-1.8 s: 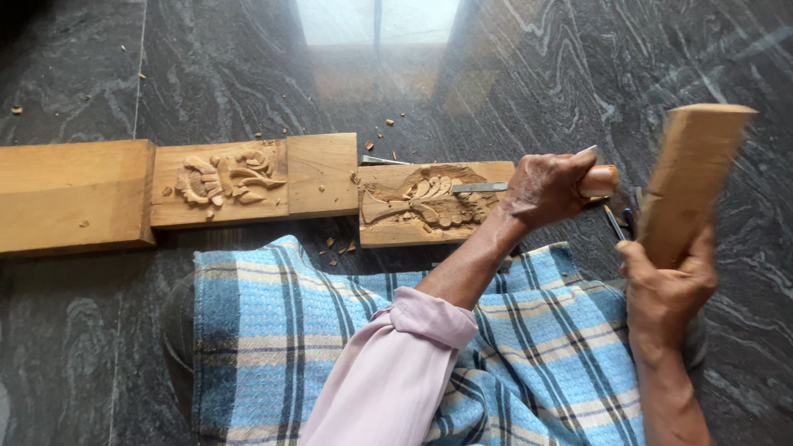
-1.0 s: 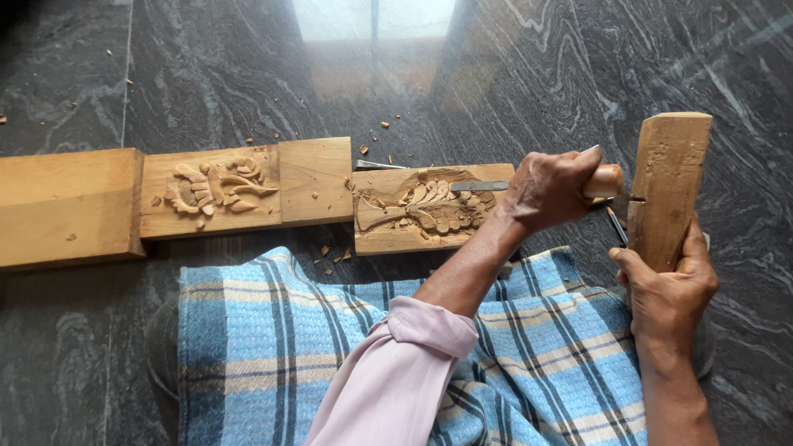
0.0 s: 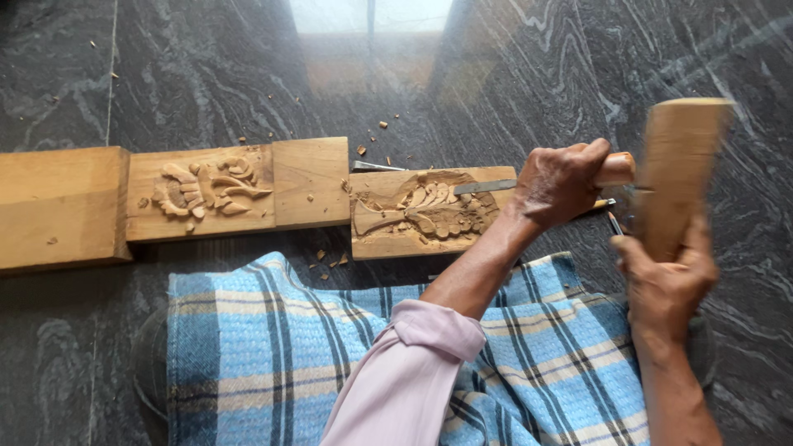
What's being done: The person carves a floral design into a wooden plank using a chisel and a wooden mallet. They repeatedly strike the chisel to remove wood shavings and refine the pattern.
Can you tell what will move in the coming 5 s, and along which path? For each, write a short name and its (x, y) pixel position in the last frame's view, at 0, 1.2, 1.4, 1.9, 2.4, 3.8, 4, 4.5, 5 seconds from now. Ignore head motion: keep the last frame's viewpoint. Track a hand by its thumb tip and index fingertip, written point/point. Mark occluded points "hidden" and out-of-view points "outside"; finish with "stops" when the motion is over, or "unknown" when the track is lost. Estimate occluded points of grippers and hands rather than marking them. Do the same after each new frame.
wooden-handled chisel: (544, 178) (545, 175) (540, 174) (544, 171) (545, 178) (536, 166) (537, 165) (456, 101) (452, 129)
wooden block mallet: (677, 181) (698, 177) (661, 177) (704, 173) (726, 170) (711, 139) (683, 152) (636, 187) (639, 181)
left hand: (621, 192)/(603, 160) (605, 165)/(600, 154) (599, 163)/(596, 152) (603, 155)/(596, 148) (612, 175)/(601, 159) (589, 148)/(584, 138) (594, 127)/(582, 131) (505, 89)/(492, 68) (485, 106)/(480, 95)
right hand: (625, 235)/(683, 199) (631, 232)/(689, 195) (621, 233)/(685, 191) (638, 228)/(707, 190) (648, 229)/(723, 189) (639, 205)/(697, 159) (627, 219)/(696, 169) (601, 244)/(652, 193) (602, 240)/(654, 190)

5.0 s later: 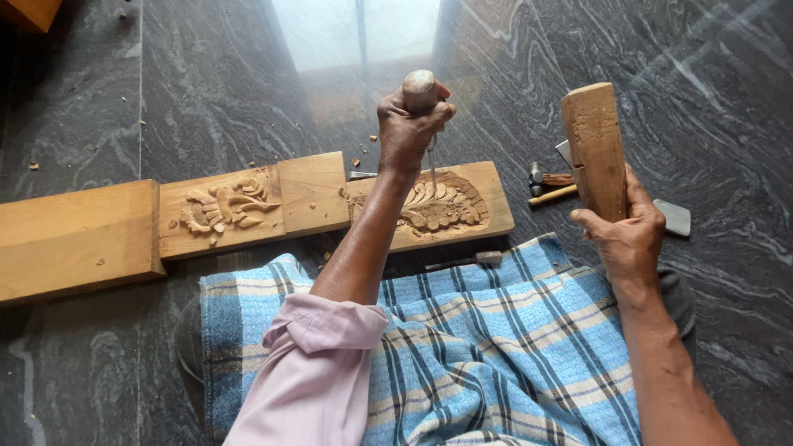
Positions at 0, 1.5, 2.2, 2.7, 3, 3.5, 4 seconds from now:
wooden-handled chisel: (426, 128) (432, 126) (439, 139) (401, 110) (427, 107) (415, 114) (525, 165)
wooden block mallet: (596, 154) (568, 126) (490, 84) (581, 118) (553, 192) (514, 179) (687, 164)
left hand: (452, 105)/(445, 96) (460, 102)/(456, 97) (466, 114)/(467, 110) (410, 74)/(403, 76) (457, 81)/(441, 67) (442, 75)/(426, 66) (585, 161)/(582, 127)
right hand: (572, 210)/(611, 160) (551, 191)/(602, 132) (536, 110)/(551, 51) (561, 186)/(590, 142) (533, 214)/(539, 213) (504, 221)/(512, 212) (612, 212)/(632, 203)

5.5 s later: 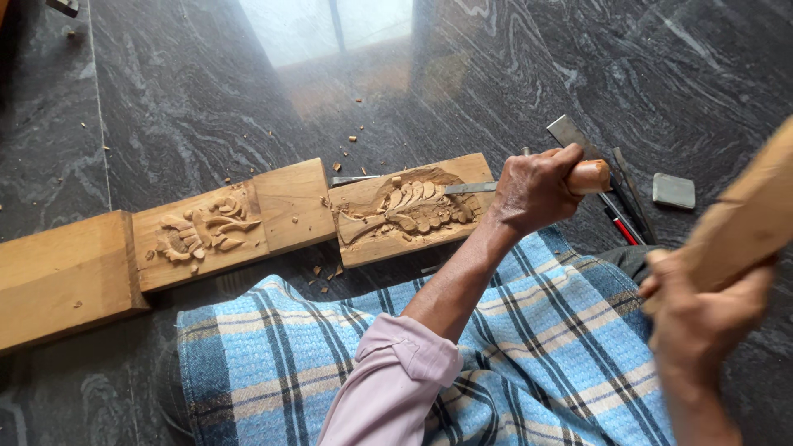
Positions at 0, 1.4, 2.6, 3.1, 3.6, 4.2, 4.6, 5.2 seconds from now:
wooden-handled chisel: (527, 183) (521, 168) (513, 154) (503, 150) (530, 190) (523, 179) stops
wooden block mallet: (742, 217) (636, 171) (675, 113) (648, 143) (667, 147) (665, 148) (676, 152) (663, 150)
left hand: (580, 181)/(578, 167) (577, 163)/(570, 147) (559, 136)/(553, 120) (551, 126)/(544, 112) (593, 195)/(588, 172) (585, 176)/(573, 162) (578, 169)/(577, 156) (571, 163)/(569, 146)
right hand: (657, 252)/(721, 228) (604, 238)/(656, 194) (612, 187)/(663, 131) (606, 205)/(665, 149) (621, 200)/(653, 171) (621, 198)/(654, 169) (628, 221)/(682, 172) (618, 215)/(663, 161)

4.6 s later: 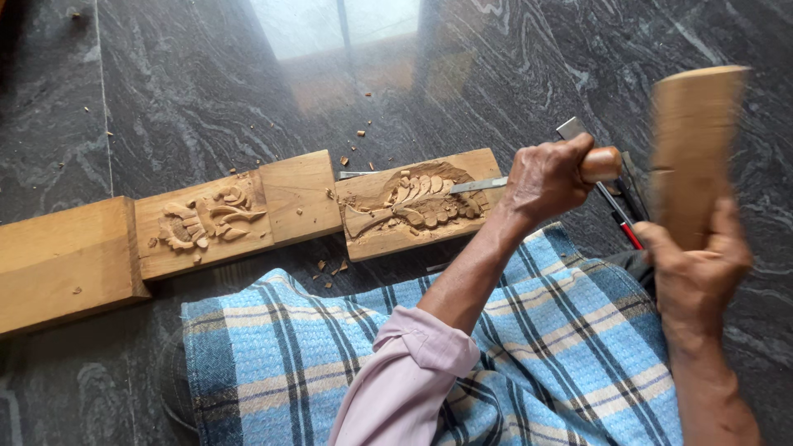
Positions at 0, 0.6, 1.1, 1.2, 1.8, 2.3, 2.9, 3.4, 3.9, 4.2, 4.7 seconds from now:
wooden-handled chisel: (535, 177) (531, 175) (531, 172) (528, 171) (537, 175) (533, 179) (527, 187) (523, 194) (520, 198) (515, 200) (523, 197)
wooden block mallet: (691, 160) (678, 157) (649, 157) (650, 153) (714, 143) (715, 156) (654, 198) (644, 219) (656, 222) (680, 228) (652, 223)
left hand: (588, 173)/(589, 160) (581, 167)/(581, 150) (583, 159)/(577, 145) (583, 158)/(578, 145) (591, 169)/(586, 153) (603, 175)/(585, 164) (587, 188)/(582, 177) (576, 206)/(579, 189) (575, 213)/(577, 196) (571, 211)/(567, 193) (595, 216)/(576, 187)
right hand: (640, 227)/(696, 180) (629, 220)/(677, 168) (629, 214)/(667, 181) (623, 220)/(667, 173) (653, 206)/(703, 165) (655, 206)/(685, 195) (623, 263)/(684, 223) (591, 284)/(660, 267) (590, 288)/(668, 240) (584, 291)/(680, 244) (581, 285)/(662, 239)

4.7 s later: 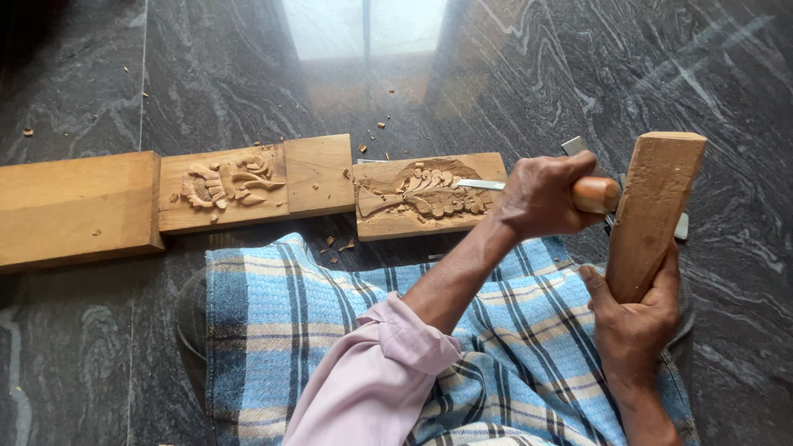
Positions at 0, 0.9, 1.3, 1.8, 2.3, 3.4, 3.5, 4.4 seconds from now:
wooden-handled chisel: (537, 190) (518, 193) (529, 196) (523, 195) (520, 196) (506, 203) (504, 199) (528, 189)
wooden block mallet: (650, 217) (672, 220) (673, 217) (671, 219) (662, 222) (634, 242) (593, 240) (655, 225)
left hand: (600, 211)/(585, 184) (578, 213)/(569, 187) (587, 217)/(580, 188) (587, 207)/(574, 185) (585, 206)/(569, 186) (558, 224)/(571, 179) (553, 221)/(568, 180) (571, 196)/(572, 178)
right hand: (583, 268)/(658, 232) (596, 271)/(661, 238) (598, 267)/(663, 234) (597, 270)/(661, 236) (590, 275)/(651, 242) (577, 288)/(657, 252) (574, 291)/(646, 251) (590, 281)/(670, 245)

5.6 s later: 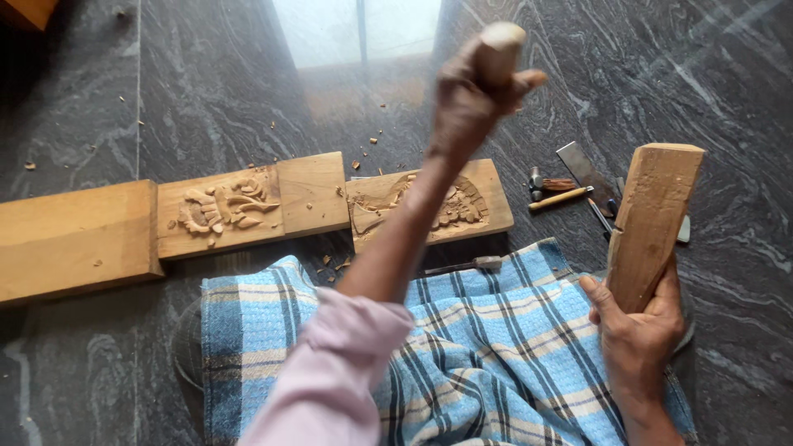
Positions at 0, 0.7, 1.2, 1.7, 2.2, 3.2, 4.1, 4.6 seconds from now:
wooden-handled chisel: (487, 81) (445, 123) (450, 123) (457, 121) (450, 118) (438, 123) (427, 110) (348, 119)
wooden block mallet: (650, 227) (635, 224) (632, 224) (576, 54) (515, 52) (584, 154) (562, 120) (514, 189)
left hand: (533, 80)/(514, 44) (482, 86)/(469, 89) (491, 89)/(477, 88) (487, 99)/(483, 95) (481, 96)/(477, 82) (465, 83)/(460, 84) (437, 64)/(431, 67) (403, 113)/(405, 93)
right hand: (584, 279)/(643, 242) (578, 276)/(635, 238) (576, 276)/(632, 239) (538, 121)/(579, 44) (527, 116)/(562, 32) (553, 214)/(615, 161) (546, 176)/(573, 136) (508, 226)/(521, 220)

